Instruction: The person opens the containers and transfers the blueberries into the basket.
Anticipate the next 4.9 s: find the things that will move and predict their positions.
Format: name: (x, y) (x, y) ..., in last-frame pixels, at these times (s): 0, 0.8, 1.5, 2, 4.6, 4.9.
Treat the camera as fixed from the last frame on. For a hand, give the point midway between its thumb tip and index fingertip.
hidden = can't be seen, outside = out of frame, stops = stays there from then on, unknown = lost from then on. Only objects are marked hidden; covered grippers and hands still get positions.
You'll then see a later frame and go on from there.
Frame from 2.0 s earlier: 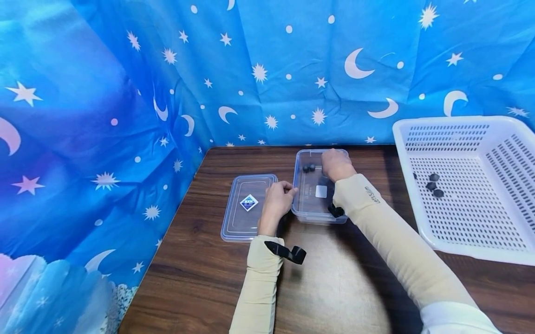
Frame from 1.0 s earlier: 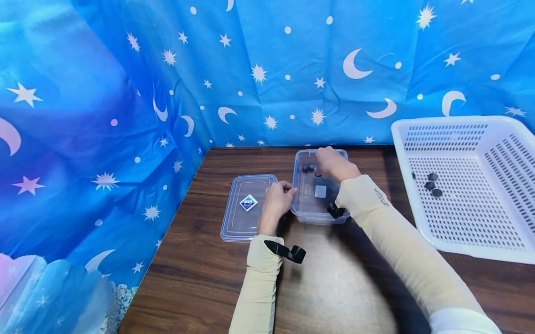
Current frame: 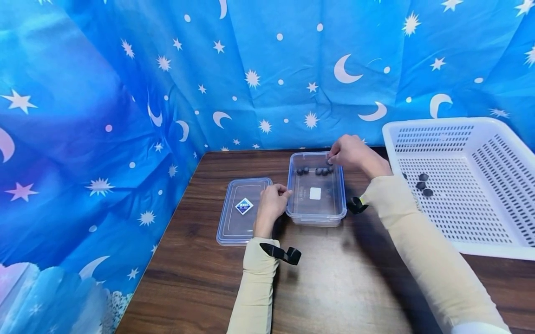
blueberry: (329, 161) (348, 154) (373, 149) (394, 148) (435, 185) (435, 185)
right hand: (328, 161) (345, 153) (371, 148) (394, 147) unknown

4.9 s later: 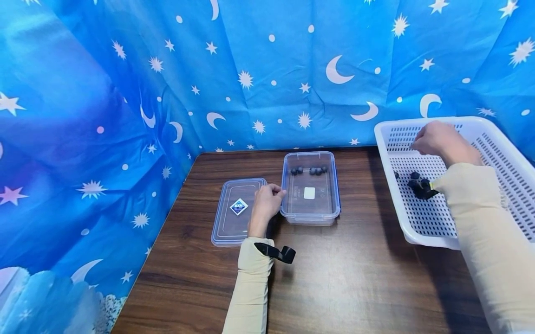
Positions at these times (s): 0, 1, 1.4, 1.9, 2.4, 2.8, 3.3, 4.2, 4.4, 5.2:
blueberry: (313, 171) (313, 171) (313, 171) hidden hidden hidden hidden (312, 158) (316, 156) (338, 148)
right hand: (411, 144) (330, 150) (314, 161) (313, 165) (311, 165) (309, 170) (307, 170) (310, 157) (314, 155) (337, 146)

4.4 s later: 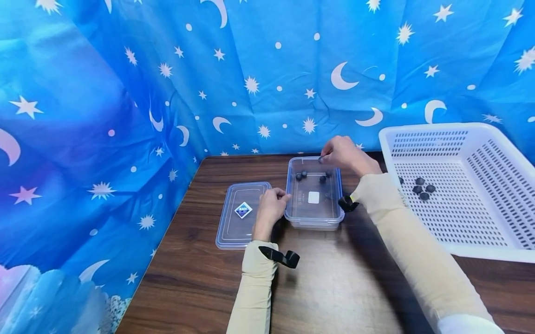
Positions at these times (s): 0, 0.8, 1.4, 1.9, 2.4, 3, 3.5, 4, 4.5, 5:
blueberry: (321, 160) (343, 152) (368, 148) (390, 148) (406, 152) (410, 172) (411, 177) (408, 183) stops
right hand: (319, 159) (342, 150) (366, 148) (389, 147) (405, 151) (412, 172) (413, 177) unknown

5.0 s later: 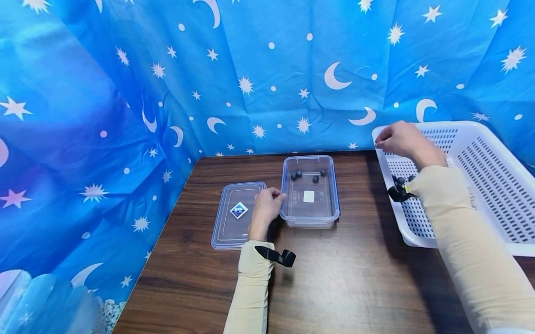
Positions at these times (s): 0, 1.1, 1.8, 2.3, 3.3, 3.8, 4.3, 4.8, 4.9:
right hand: (375, 144) (327, 160) (314, 172) (313, 172) (312, 176) (308, 175) (309, 172) (311, 169) (312, 168)

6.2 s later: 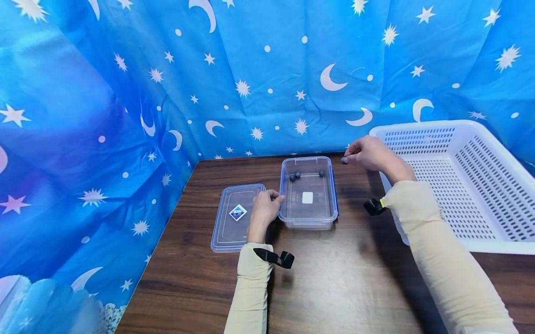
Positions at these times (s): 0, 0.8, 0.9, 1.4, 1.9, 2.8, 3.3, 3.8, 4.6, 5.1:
blueberry: (344, 161) (372, 157) (374, 157) (386, 155) (397, 163) (403, 179) hidden hidden hidden hidden
right hand: (343, 159) (371, 156) (374, 156) (387, 153) (397, 162) (401, 178) unknown

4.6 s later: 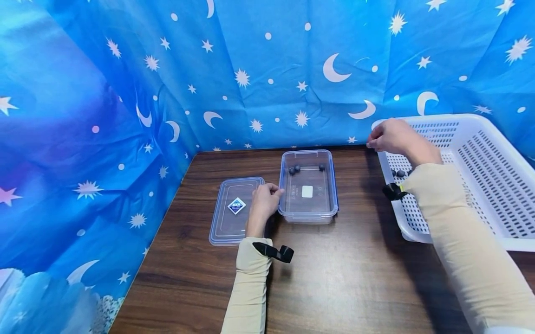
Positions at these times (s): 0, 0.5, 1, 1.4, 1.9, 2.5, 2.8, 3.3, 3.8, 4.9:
blueberry: (292, 171) (292, 171) (292, 171) (292, 171) (292, 171) (292, 171) (288, 174) (289, 175) (293, 169) (307, 152)
right hand: (366, 145) (332, 150) (313, 160) (302, 164) (292, 169) (288, 172) (287, 173) (286, 175) (289, 168) (304, 152)

